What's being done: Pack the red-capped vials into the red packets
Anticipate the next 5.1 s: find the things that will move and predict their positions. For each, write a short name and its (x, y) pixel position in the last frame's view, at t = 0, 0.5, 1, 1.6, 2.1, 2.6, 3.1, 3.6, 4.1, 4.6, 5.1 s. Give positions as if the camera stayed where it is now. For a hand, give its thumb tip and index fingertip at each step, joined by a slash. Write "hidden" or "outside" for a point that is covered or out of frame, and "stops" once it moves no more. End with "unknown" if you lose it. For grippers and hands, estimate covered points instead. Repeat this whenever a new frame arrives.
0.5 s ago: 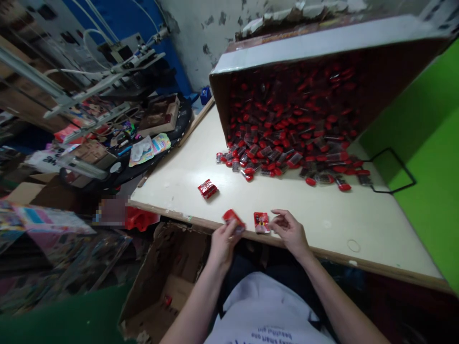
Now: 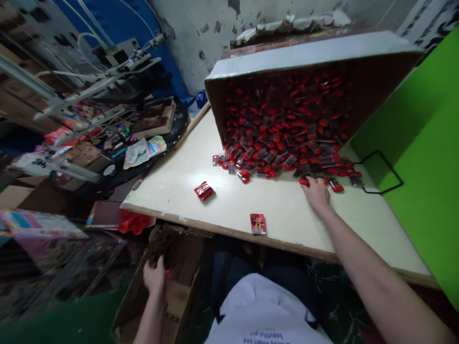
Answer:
red printed packet: (258, 224) (257, 222) (252, 217) (255, 223) (253, 219) (241, 213) (247, 216) stops
red-capped vial: (305, 182) (292, 214) (292, 213) (270, 214) (267, 219) (265, 220) (258, 231) (267, 225) stops
left hand: (170, 246)/(165, 245) (259, 219)/(253, 214) (250, 215)/(247, 206) (255, 219)/(255, 220) (247, 215)/(251, 219) (245, 209)/(245, 216) (248, 207)/(249, 213) stops
right hand: (303, 184)/(306, 178) (292, 207)/(288, 202) (300, 212)/(289, 205) (274, 220)/(276, 216) (267, 224)/(271, 222) (269, 227)/(273, 222) (265, 237)/(267, 231) (270, 231)/(274, 226) (269, 231)/(273, 227) (269, 232)/(273, 227) (265, 233)/(270, 229)

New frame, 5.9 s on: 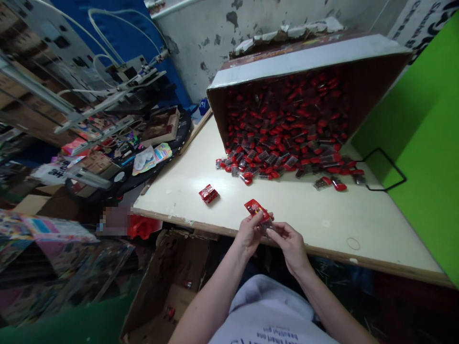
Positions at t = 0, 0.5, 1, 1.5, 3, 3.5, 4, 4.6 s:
red-capped vial: (323, 183) (323, 183) (323, 183) (323, 183) (323, 183) (323, 183) (318, 184) (271, 214)
left hand: (263, 211)/(267, 212) (263, 215)/(269, 217) (259, 213)/(264, 215) (265, 219)/(271, 222) (253, 218)/(247, 216) (260, 213)/(260, 218) (258, 214)/(260, 210) (254, 223)/(258, 208)

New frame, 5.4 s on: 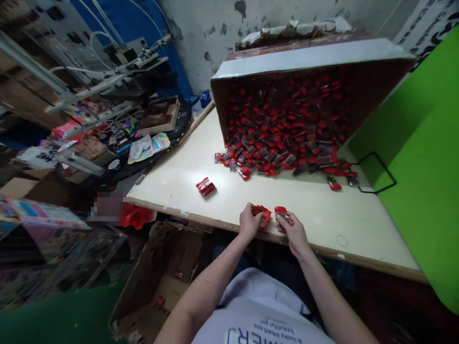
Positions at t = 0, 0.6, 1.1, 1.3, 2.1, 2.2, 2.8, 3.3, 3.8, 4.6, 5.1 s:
red printed packet: (261, 215) (261, 216) (254, 212) (253, 210) (254, 209) (253, 208) (255, 210) (254, 208) stops
red-capped vial: (281, 215) (280, 217) (269, 216) (273, 211) (278, 211) (277, 216) (273, 217) (271, 218) (269, 217) (268, 218) (261, 217)
left hand: (263, 214)/(260, 212) (258, 214)/(254, 203) (249, 207)/(250, 210) (254, 207)/(251, 211) (259, 207)/(258, 210) (258, 205)/(256, 207) (257, 205)/(258, 209) (257, 205)/(258, 209) (261, 206)/(264, 210) (266, 210)/(266, 210) (261, 207)/(262, 211)
right hand: (277, 215)/(279, 212) (278, 217)/(277, 214) (264, 217)/(266, 215) (270, 214)/(270, 210) (277, 215)/(276, 207) (276, 220)/(276, 211) (270, 221)/(276, 212) (269, 222)/(275, 213) (267, 222)/(272, 215) (264, 223)/(268, 216) (264, 224)/(266, 216)

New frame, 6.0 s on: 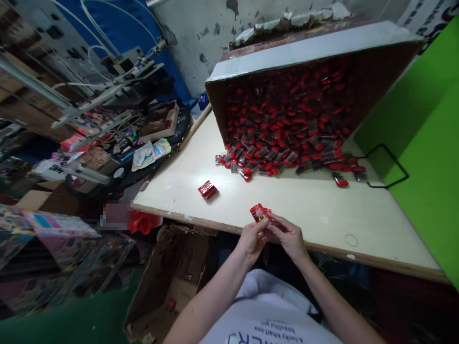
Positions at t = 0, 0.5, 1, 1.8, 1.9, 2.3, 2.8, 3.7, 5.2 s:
red printed packet: hidden (263, 220) (264, 218) (248, 213) (248, 212) (256, 215) (257, 214) (253, 211) (254, 208)
red-capped vial: (340, 180) (341, 179) (323, 191) (279, 222) (277, 219) (274, 219) (270, 223) (265, 224) (264, 219)
right hand: (267, 227)/(267, 215) (340, 178)/(348, 174) unknown

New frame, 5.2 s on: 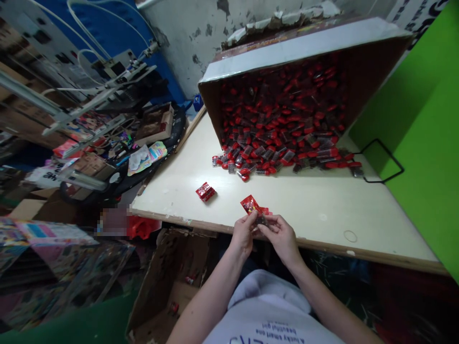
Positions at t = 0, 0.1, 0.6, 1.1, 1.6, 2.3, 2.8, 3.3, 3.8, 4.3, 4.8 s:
red printed packet: (252, 208) (251, 208) (250, 209) (236, 213) (233, 216) (217, 222) hidden hidden hidden hidden hidden
red-capped vial: (262, 220) (261, 220) (260, 220) (244, 224) hidden hidden hidden hidden hidden hidden hidden
red printed packet: hidden hidden hidden hidden hidden (262, 219) (262, 219) (261, 219) (249, 217) stops
red-capped vial: hidden hidden hidden hidden hidden hidden (275, 173) (299, 220) (273, 220) (262, 225) (265, 222)
left hand: (257, 211)/(260, 216) (256, 211)/(260, 216) (255, 213)/(258, 217) (237, 211)/(244, 215) (235, 220)/(241, 221) (220, 226)/(223, 226) (205, 233)/(206, 235) (256, 215)/(254, 220) (249, 213)/(248, 218) (247, 206)/(247, 211) (248, 208)/(250, 211)
right hand: (260, 226)/(264, 219) (260, 225)/(263, 219) (257, 223)/(261, 218) (248, 234)/(250, 214) (241, 229)/(241, 213) (273, 210)/(272, 199) (277, 174)/(273, 171) (295, 223)/(294, 217) (271, 225)/(268, 218) (263, 235)/(263, 224) (264, 227)/(265, 218)

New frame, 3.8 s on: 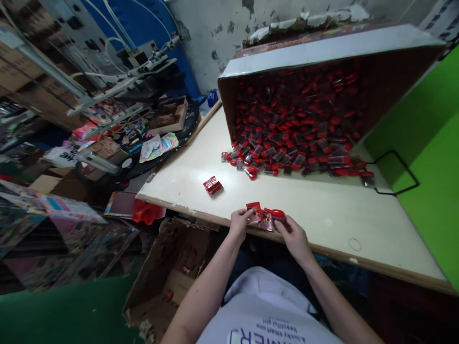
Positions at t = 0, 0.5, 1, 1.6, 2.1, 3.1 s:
red-capped vial: (278, 217) (267, 221) (271, 218) (268, 218) (265, 219) (265, 223)
left hand: (255, 208)/(253, 214) (254, 201)/(253, 206) (254, 203)/(256, 206) (258, 204)/(259, 207) (264, 211)/(262, 209) (264, 210)/(268, 215)
right hand: (276, 222)/(273, 216) (267, 230)/(268, 220) (269, 223)/(270, 215) (267, 222)/(267, 217) (265, 225)/(264, 217) (267, 235)/(269, 212)

